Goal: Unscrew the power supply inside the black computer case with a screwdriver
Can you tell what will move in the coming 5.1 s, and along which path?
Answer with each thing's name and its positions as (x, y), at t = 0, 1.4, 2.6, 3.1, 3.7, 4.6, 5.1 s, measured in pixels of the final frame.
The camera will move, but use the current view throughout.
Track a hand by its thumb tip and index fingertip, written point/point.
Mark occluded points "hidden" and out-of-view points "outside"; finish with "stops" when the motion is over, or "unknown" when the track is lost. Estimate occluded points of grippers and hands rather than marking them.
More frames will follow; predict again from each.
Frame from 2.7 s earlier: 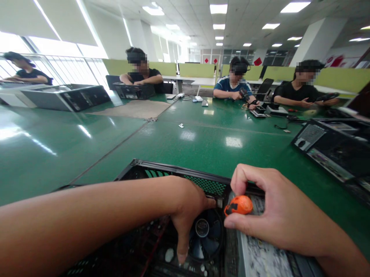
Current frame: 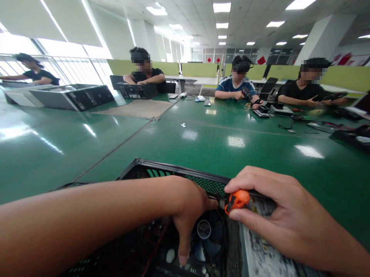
orange and black screwdriver: (236, 202) (238, 206) (238, 254) (249, 271) (240, 197) (234, 201) (232, 202)
right hand: (236, 215)/(228, 203) (235, 218)/(235, 206) (243, 270)/(225, 258) outside (246, 203)/(229, 191) (237, 205)/(227, 197) (241, 205)/(219, 197)

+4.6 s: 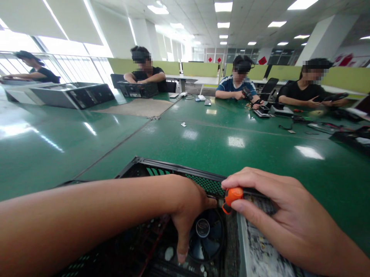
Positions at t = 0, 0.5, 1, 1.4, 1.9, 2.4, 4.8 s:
orange and black screwdriver: (232, 199) (230, 201) (230, 203) (233, 204) (234, 193) (234, 240) (232, 200)
left hand: (181, 258)/(217, 209) (182, 256)/(217, 206) (181, 255)/(217, 207) (181, 257)/(217, 211) (184, 257)/(221, 206) (182, 257)/(218, 219) unknown
right hand: (235, 204)/(225, 196) (238, 204)/(217, 195) (238, 204)/(217, 193) (233, 216)/(228, 204) (244, 196)/(224, 180) (244, 239)/(215, 231) (238, 203)/(220, 190)

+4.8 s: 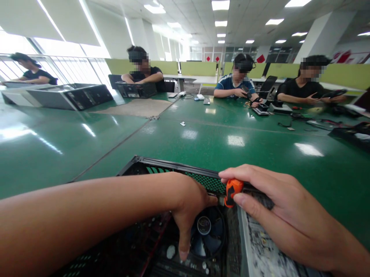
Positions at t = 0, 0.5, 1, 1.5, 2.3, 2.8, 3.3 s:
orange and black screwdriver: (232, 193) (234, 194) (238, 198) (237, 204) (233, 201) (233, 243) (229, 237)
right hand: (239, 196)/(220, 184) (235, 199)/(222, 187) (235, 205)/(226, 189) (233, 213)/(224, 195) (240, 210)/(219, 198) (243, 247)/(217, 245) (234, 241)/(215, 241)

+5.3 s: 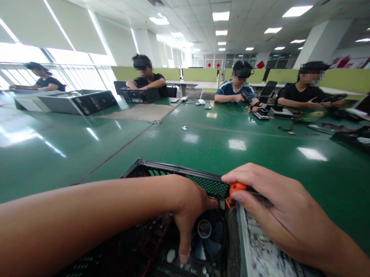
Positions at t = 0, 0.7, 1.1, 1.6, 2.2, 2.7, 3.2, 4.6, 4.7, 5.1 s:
orange and black screwdriver: (235, 194) (230, 193) (231, 192) (230, 200) (232, 196) (233, 194) (231, 230) outside outside outside
left hand: (181, 254)/(221, 207) (183, 254)/(218, 210) (185, 254)/(219, 209) (189, 252)/(222, 209) (186, 250)/(218, 209) (185, 248)/(221, 207) (185, 252)/(214, 223) outside/(11, 206) outside/(13, 211) outside/(30, 204)
right hand: (239, 195)/(225, 188) (232, 196)/(219, 190) (237, 196)/(218, 176) (241, 209)/(215, 190) (241, 217)/(218, 200) (234, 204)/(220, 194) (238, 242)/(217, 224) outside/(205, 269) outside/(206, 268) outside

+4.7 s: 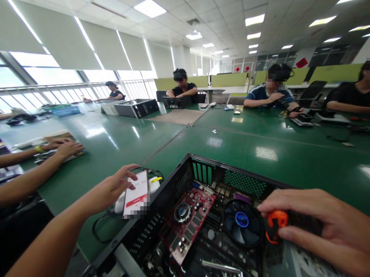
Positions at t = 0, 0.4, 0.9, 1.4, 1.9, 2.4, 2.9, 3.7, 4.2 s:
orange and black screwdriver: (276, 226) (283, 229) (287, 223) (289, 226) (293, 189) (281, 182) (276, 184) (282, 211) (279, 212)
left hand: (132, 175)/(137, 168) (146, 167)/(149, 164) (237, 271)/(261, 203) (245, 249)/(262, 218) (243, 243)/(262, 201) (244, 242)/(256, 193) (243, 240)/(255, 192) (238, 237)/(254, 196) (239, 235)/(255, 195)
right hand: (285, 235)/(263, 211) (291, 235)/(270, 215) (296, 227)/(273, 206) (301, 233)/(277, 223) (299, 189)/(282, 174) (288, 184)/(272, 172) (278, 186)/(266, 174) (291, 217)/(273, 197) (290, 218)/(269, 201)

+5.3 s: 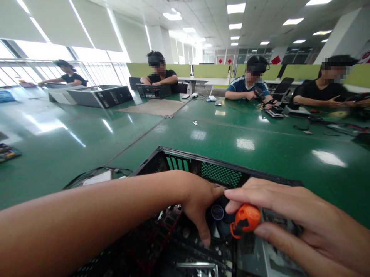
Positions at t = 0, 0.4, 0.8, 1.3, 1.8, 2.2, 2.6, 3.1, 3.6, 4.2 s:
orange and black screwdriver: (245, 221) (249, 226) (254, 175) (254, 178) (255, 182) (254, 182) (252, 177) (255, 181) (252, 177) (253, 214)
right hand: (259, 229)/(231, 205) (263, 237)/(245, 227) (260, 177)/(245, 164) (260, 179)/(243, 165) (253, 189)/(245, 177) (255, 187)/(246, 175) (259, 177)/(239, 160) (257, 185)/(240, 169) (264, 179)/(243, 159) (266, 216)/(239, 202)

